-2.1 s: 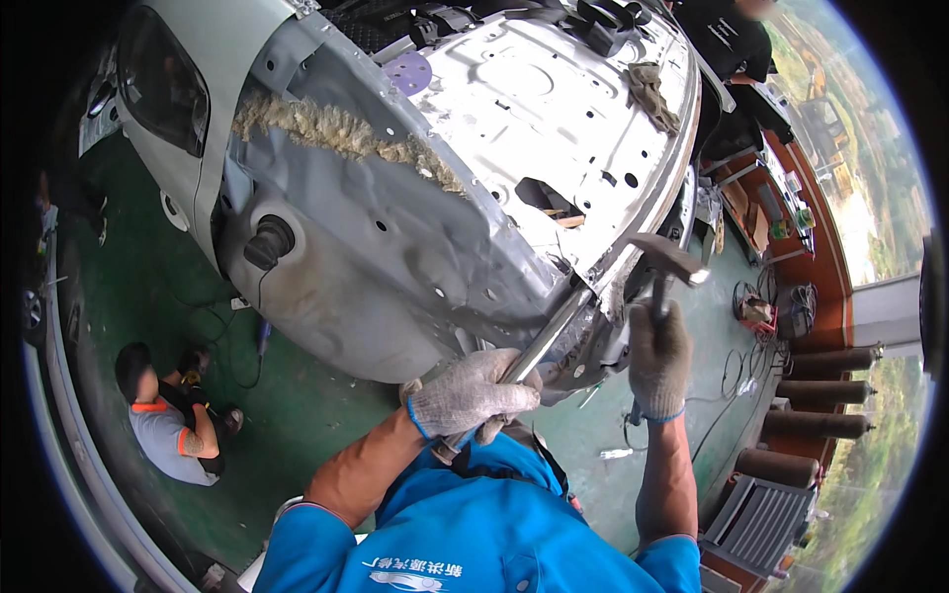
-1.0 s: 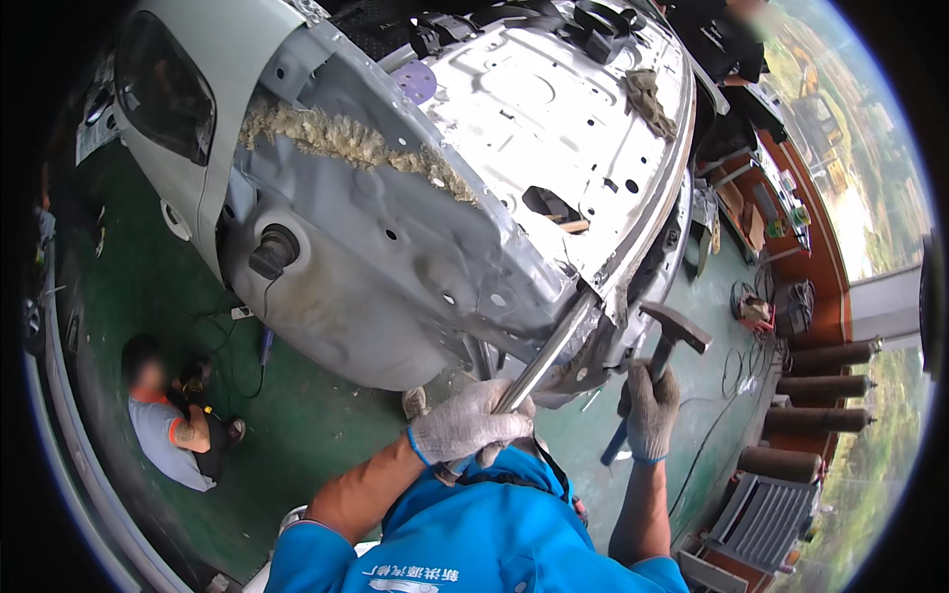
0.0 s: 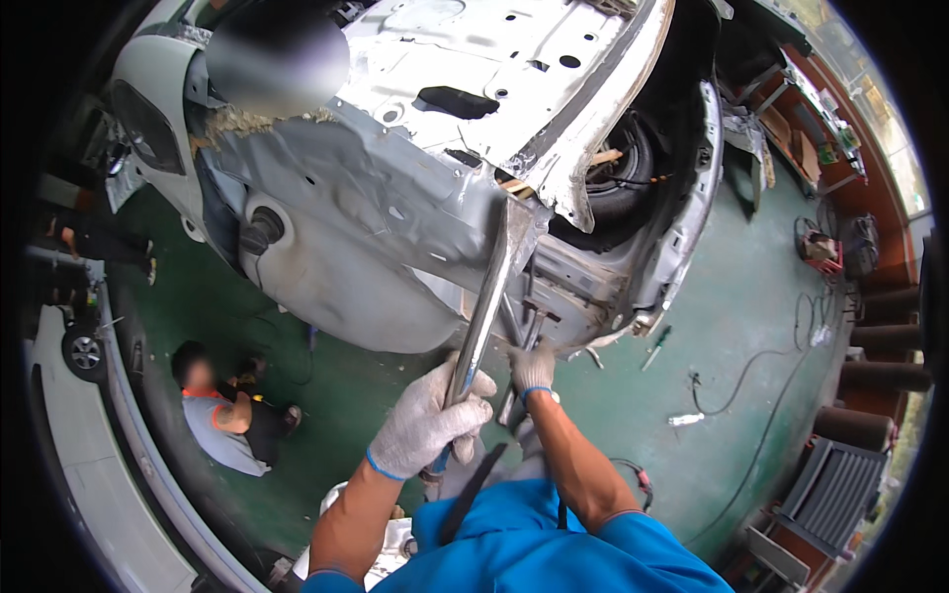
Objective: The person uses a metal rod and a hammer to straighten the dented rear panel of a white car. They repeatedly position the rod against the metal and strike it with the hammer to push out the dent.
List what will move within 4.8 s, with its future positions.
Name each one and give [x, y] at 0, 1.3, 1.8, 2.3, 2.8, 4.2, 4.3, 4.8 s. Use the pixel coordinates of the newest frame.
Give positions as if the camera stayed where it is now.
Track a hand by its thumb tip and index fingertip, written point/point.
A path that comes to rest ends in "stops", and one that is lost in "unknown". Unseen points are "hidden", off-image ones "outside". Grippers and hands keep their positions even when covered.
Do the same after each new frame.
shiny steel rod: [477, 335] [565, 324] [530, 306] [534, 300] [547, 301] [532, 303] stops
hammer: [523, 356] [490, 324] stops
left hand: [485, 406]/[488, 391] [505, 393]/[527, 393] [508, 343]/[534, 355] [519, 354]/[535, 358] [542, 352]/[549, 366] [532, 349]/[531, 360] [531, 349]/[529, 359] [540, 347]/[541, 355]
right hand: [519, 352]/[534, 343] [459, 449]/[518, 417] [415, 401]/[488, 379] [436, 396]/[499, 360] [447, 403]/[505, 364] [432, 402]/[485, 369] [432, 404]/[483, 370] [439, 403]/[481, 371]

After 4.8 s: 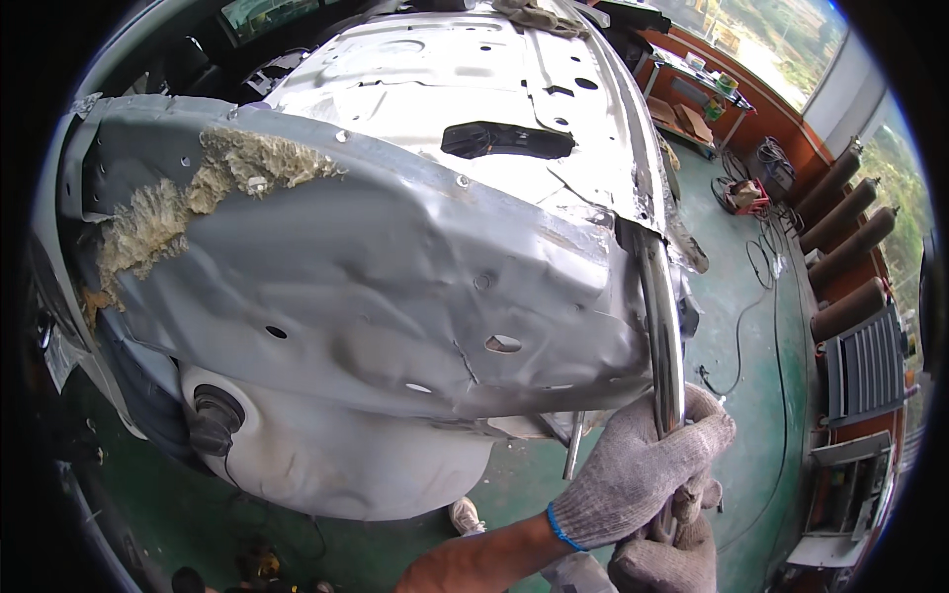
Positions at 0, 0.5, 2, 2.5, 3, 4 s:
left hand: [722, 421]/[715, 430] [716, 426]/[705, 431] [717, 423]/[704, 440] [722, 437]/[710, 451] stops
right hand: [622, 553]/[627, 488] [613, 550]/[621, 480] [604, 550]/[618, 477] [601, 571]/[613, 502] [601, 559]/[607, 494] [604, 562]/[614, 487]

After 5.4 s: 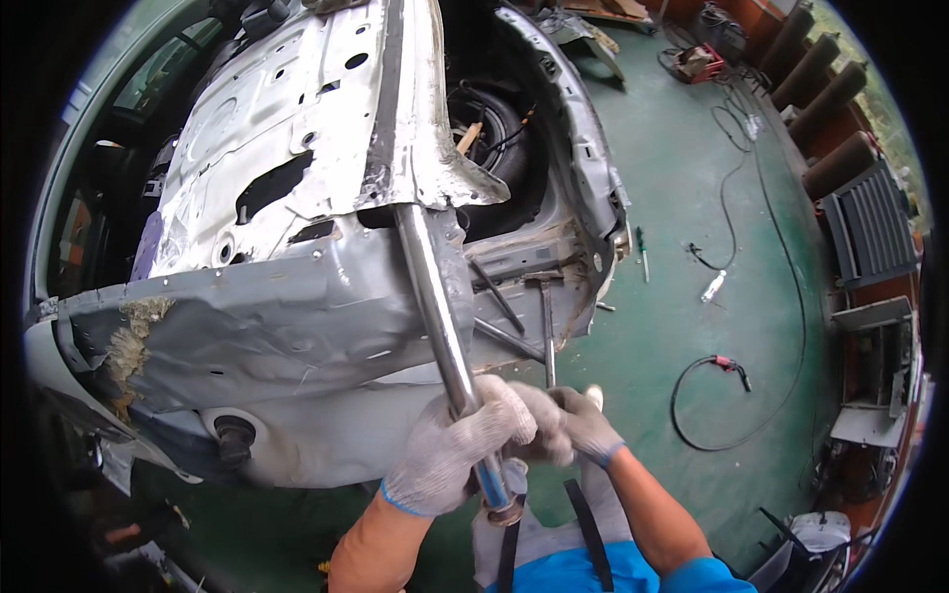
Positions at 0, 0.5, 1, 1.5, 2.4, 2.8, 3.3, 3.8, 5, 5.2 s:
shiny steel rod: [452, 363] [452, 350] [484, 332] [500, 334] [508, 341] [502, 337] [496, 344] [496, 346] [478, 363] [479, 364]
hammer: [549, 335] [545, 321] [693, 290] [549, 122] [553, 137] [538, 144] [539, 142] [544, 165] [555, 150] [527, 170]
left hand: [499, 407]/[521, 427] [533, 432]/[541, 435] [547, 415]/[555, 427] [553, 416]/[557, 428] [553, 420]/[561, 435] [551, 421]/[549, 426] [550, 423]/[556, 436] [548, 424]/[554, 435] [545, 442]/[550, 452] [546, 437]/[546, 454]
right hand: [543, 410]/[549, 396] [545, 366]/[555, 361] [680, 308]/[667, 307] [555, 160]/[542, 127] [545, 177]/[517, 152] [535, 174]/[511, 144] [518, 172]/[502, 141] [522, 208]/[502, 165] [548, 186]/[558, 166] [523, 202]/[528, 169]

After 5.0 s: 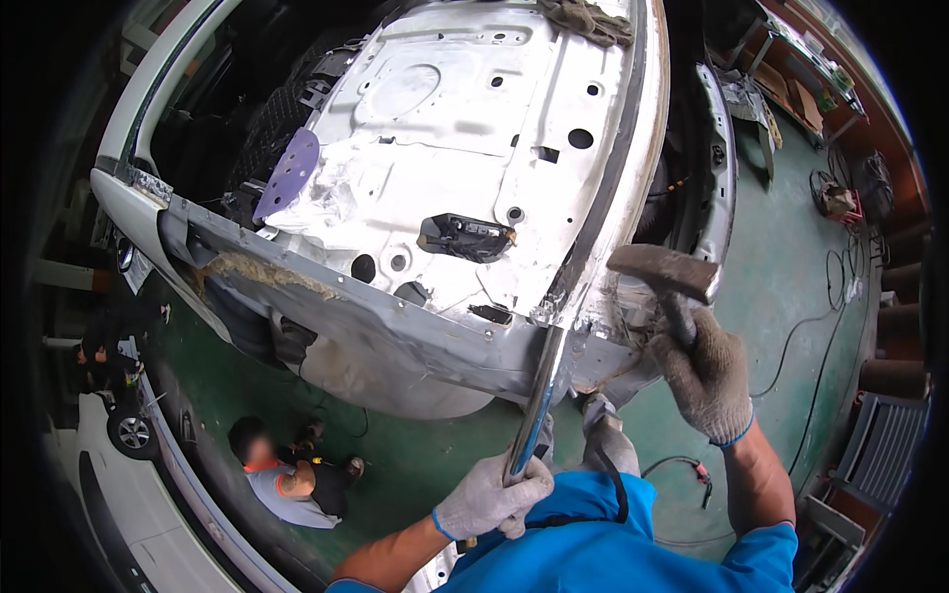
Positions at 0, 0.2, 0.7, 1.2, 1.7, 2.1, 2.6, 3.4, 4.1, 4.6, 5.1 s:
shiny steel rod: [535, 408] [535, 407] [546, 406] [549, 405] [548, 407] [532, 411] [541, 401] [574, 407] [589, 406] [601, 400] [583, 405]
hammer: [678, 314] [650, 321] [667, 319] [664, 321] [686, 346] [582, 428] [595, 350] [574, 371] [534, 408] stops
left hand: [545, 484]/[544, 490] [547, 480]/[540, 488] [557, 477]/[554, 482] [560, 477]/[556, 481] [554, 475]/[552, 482] [536, 476]/[532, 485] [556, 462]/[563, 459] [584, 446]/[591, 452] [592, 469]/[602, 474] [616, 453]/[622, 456] [606, 458]/[614, 464]
right hand: [655, 344]/[671, 331] [633, 349]/[651, 328] [629, 343]/[648, 314] [631, 337]/[648, 312] [658, 373]/[656, 365] [573, 439]/[583, 413] [574, 375]/[594, 362] [508, 508]/[545, 469] [524, 504]/[551, 475] [539, 483]/[560, 475] [519, 495]/[537, 476]

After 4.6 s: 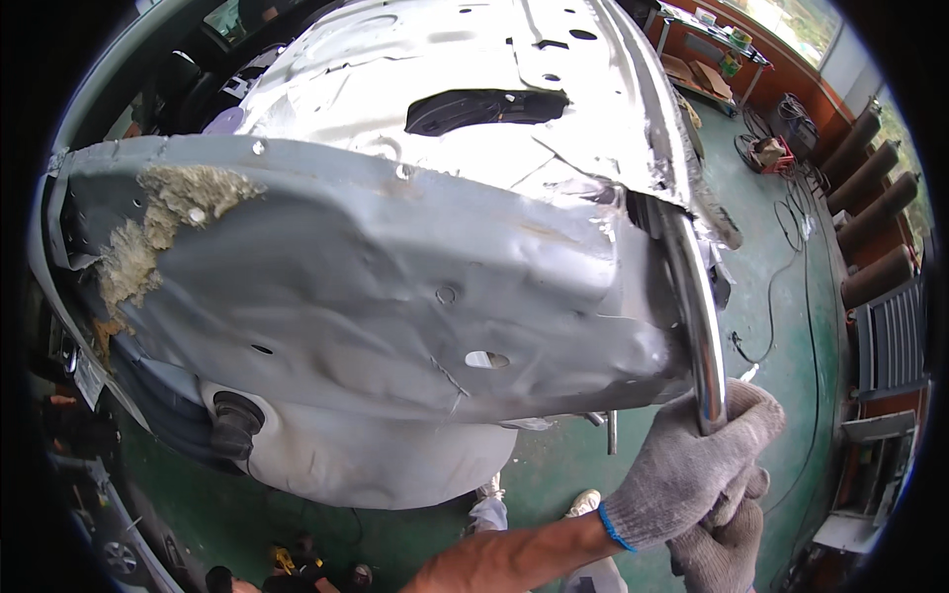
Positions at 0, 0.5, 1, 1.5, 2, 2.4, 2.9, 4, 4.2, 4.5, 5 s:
shiny steel rod: [707, 363] [704, 368] [696, 364] [706, 372] [697, 365] [700, 367] [698, 373] [691, 365] [688, 379] [697, 384] [689, 380]
left hand: [767, 411]/[762, 419] [777, 414]/[771, 426] [762, 408]/[755, 415] [777, 409]/[770, 419] [763, 404]/[756, 413] [767, 409]/[760, 423] [765, 416]/[757, 431] [754, 423]/[740, 433] [750, 413]/[741, 421] [759, 430]/[748, 440] [753, 425]/[743, 434]
right hand: [669, 518]/[683, 494] [663, 545]/[670, 509] [655, 526]/[661, 503] [672, 542]/[676, 506] [659, 527]/[661, 517] [653, 531]/[652, 515] [640, 557]/[643, 511] [627, 542]/[635, 525] [622, 538]/[629, 516] [633, 561]/[637, 539] [638, 550]/[639, 526]

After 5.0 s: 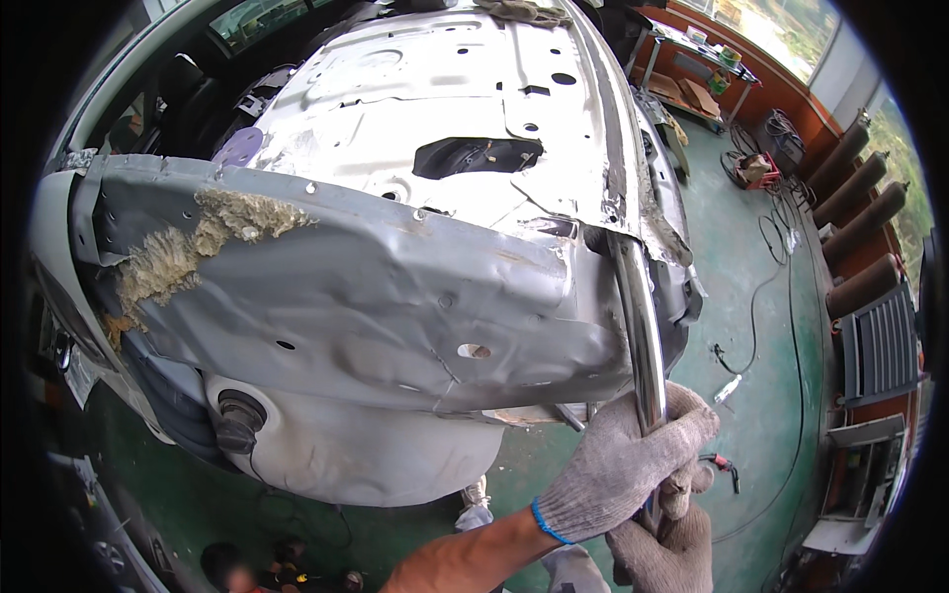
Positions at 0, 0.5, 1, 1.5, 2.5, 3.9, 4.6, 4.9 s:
shiny steel rod: [648, 378] [640, 378] [644, 384] [643, 384] [641, 384] [638, 387] [631, 388] [636, 381]
left hand: [705, 415]/[699, 425] [698, 405]/[696, 405] [691, 434]/[686, 442] [694, 433]/[695, 438] [687, 442]/[683, 448] [687, 451]/[684, 449] [685, 448]/[680, 452] [687, 446]/[680, 443]
right hand: [608, 528]/[609, 507] [575, 524]/[580, 494] [592, 494]/[601, 468] [581, 517]/[585, 493] [591, 513]/[598, 479] [597, 526]/[594, 513] [576, 532]/[578, 503] [596, 527]/[593, 491]

